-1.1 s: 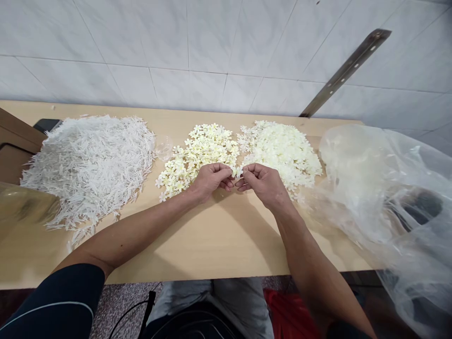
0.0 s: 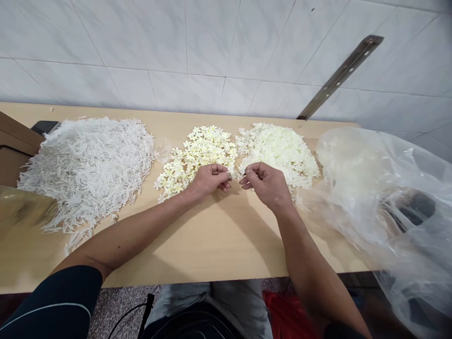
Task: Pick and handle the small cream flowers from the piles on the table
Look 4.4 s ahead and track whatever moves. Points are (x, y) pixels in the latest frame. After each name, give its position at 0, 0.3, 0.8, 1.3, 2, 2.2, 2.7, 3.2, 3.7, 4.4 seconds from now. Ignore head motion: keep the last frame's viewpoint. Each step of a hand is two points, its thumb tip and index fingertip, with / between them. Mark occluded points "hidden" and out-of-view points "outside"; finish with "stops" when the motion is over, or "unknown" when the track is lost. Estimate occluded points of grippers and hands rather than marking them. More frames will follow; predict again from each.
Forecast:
small cream flower: (241, 176) (258, 166) hidden hidden hidden hidden hidden hidden hidden hidden
right hand: (244, 170)/(245, 173) (257, 168)/(262, 169) (280, 162)/(279, 162) (239, 175)/(236, 175) (283, 161)/(283, 156) (237, 176)/(238, 174) (237, 177)/(235, 180) (239, 179)/(235, 184) (235, 175)/(235, 176) (240, 176)/(238, 177)

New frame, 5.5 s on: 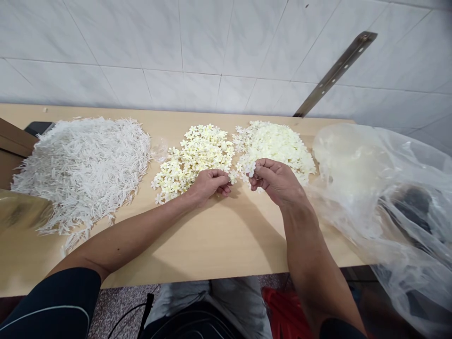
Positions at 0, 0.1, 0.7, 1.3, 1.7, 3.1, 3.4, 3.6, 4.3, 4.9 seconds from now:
right hand: (251, 168)/(255, 172) (251, 168)/(256, 172) (251, 172)/(259, 170) (246, 174)/(245, 168) (247, 172)/(248, 169) (237, 155)/(236, 158) (162, 150)/(163, 151) (157, 159)/(162, 157) (216, 131)/(220, 139) (235, 176)/(239, 181)

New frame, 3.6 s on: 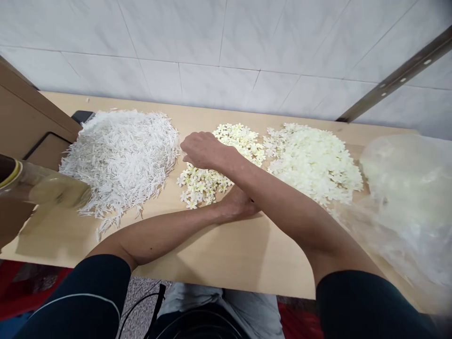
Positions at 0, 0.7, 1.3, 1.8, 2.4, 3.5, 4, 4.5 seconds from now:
right hand: (186, 157)/(190, 156) (260, 136)/(261, 144) (272, 186)/(273, 192) (272, 189)/(273, 194) (274, 186)/(272, 188) (274, 180)/(274, 185) (268, 182)/(266, 190) (275, 180)/(274, 194)

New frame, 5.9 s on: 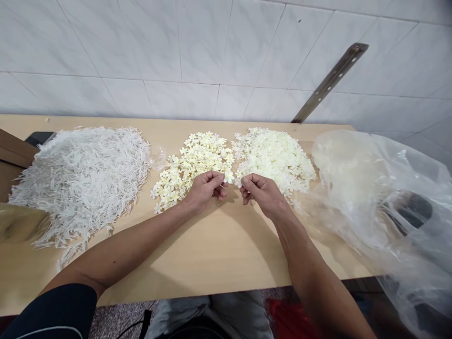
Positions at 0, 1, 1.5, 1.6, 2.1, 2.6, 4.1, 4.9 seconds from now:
small stack of cream flowers: (238, 182) (232, 184) (230, 188) (229, 188) (228, 185) (229, 187) stops
left hand: (229, 175)/(224, 181) (233, 180)/(227, 187) (234, 180)/(230, 186) (233, 180)/(228, 185) (231, 178)/(226, 181) (231, 180)/(227, 181) (231, 181)/(229, 182) (233, 180)/(229, 190)
right hand: (242, 178)/(242, 188) (231, 185)/(233, 190) (232, 185)/(236, 193) (232, 185)/(237, 193) (241, 181)/(243, 187) (266, 169)/(267, 171) (227, 187)/(229, 195) (228, 189)/(233, 198)

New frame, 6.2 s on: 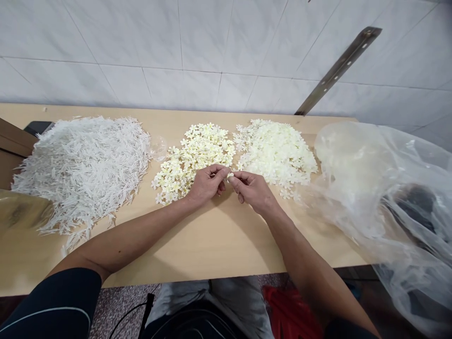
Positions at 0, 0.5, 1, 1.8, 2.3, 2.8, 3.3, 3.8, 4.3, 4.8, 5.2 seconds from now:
right hand: (229, 178)/(227, 180) (229, 176)/(233, 184) (230, 178)/(238, 185) (258, 163)/(256, 172) (257, 164)/(253, 164) (232, 176)/(234, 185) (238, 174)/(241, 182) (249, 168)/(247, 175) unknown

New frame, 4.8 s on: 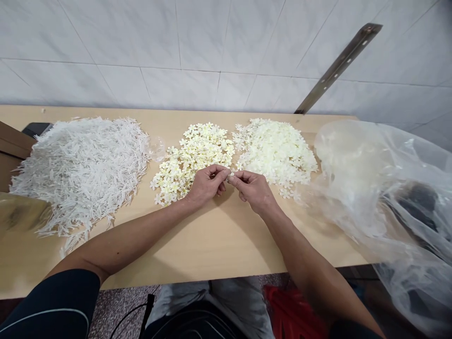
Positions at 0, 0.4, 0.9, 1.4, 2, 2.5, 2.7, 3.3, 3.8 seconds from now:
small cream flower: hidden hidden (235, 173) (248, 171) hidden hidden hidden hidden hidden
right hand: (228, 177)/(229, 180) (228, 179)/(234, 186) (239, 173)/(238, 179) (251, 165)/(253, 174) (244, 169)/(241, 171) (228, 178)/(232, 184) (227, 179)/(233, 185) (228, 177)/(230, 184) (227, 179)/(236, 186)

